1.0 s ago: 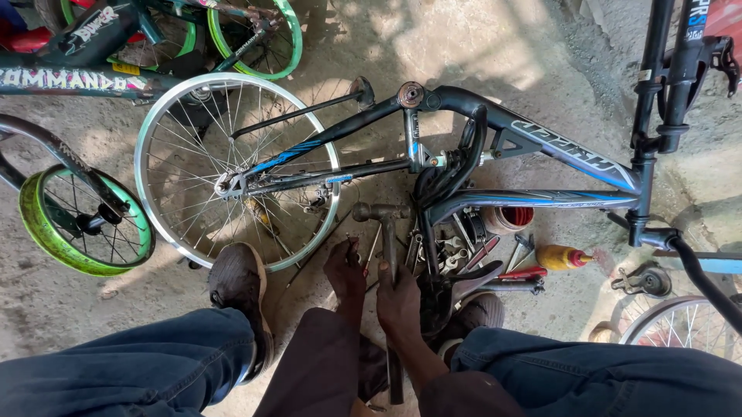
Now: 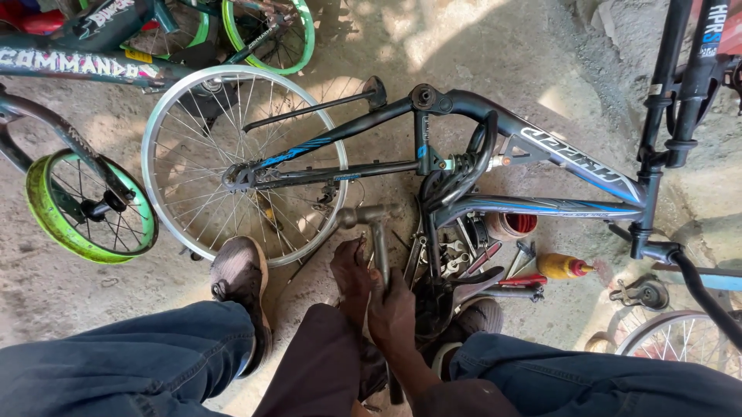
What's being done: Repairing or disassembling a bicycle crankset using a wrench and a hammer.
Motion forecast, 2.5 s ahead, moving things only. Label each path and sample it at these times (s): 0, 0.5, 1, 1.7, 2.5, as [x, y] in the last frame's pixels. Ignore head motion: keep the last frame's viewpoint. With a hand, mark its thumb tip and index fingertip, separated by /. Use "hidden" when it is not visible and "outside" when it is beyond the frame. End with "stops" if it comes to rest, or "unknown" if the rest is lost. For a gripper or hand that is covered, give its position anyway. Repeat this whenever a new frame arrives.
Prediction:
ball-peen hammer with metal handle: [381, 257] [386, 245] [404, 256] [377, 268] [389, 247]
right hand: [373, 275]/[381, 281] [378, 263]/[380, 276] [397, 270]/[394, 283] [371, 282]/[377, 295] [381, 268]/[379, 278]

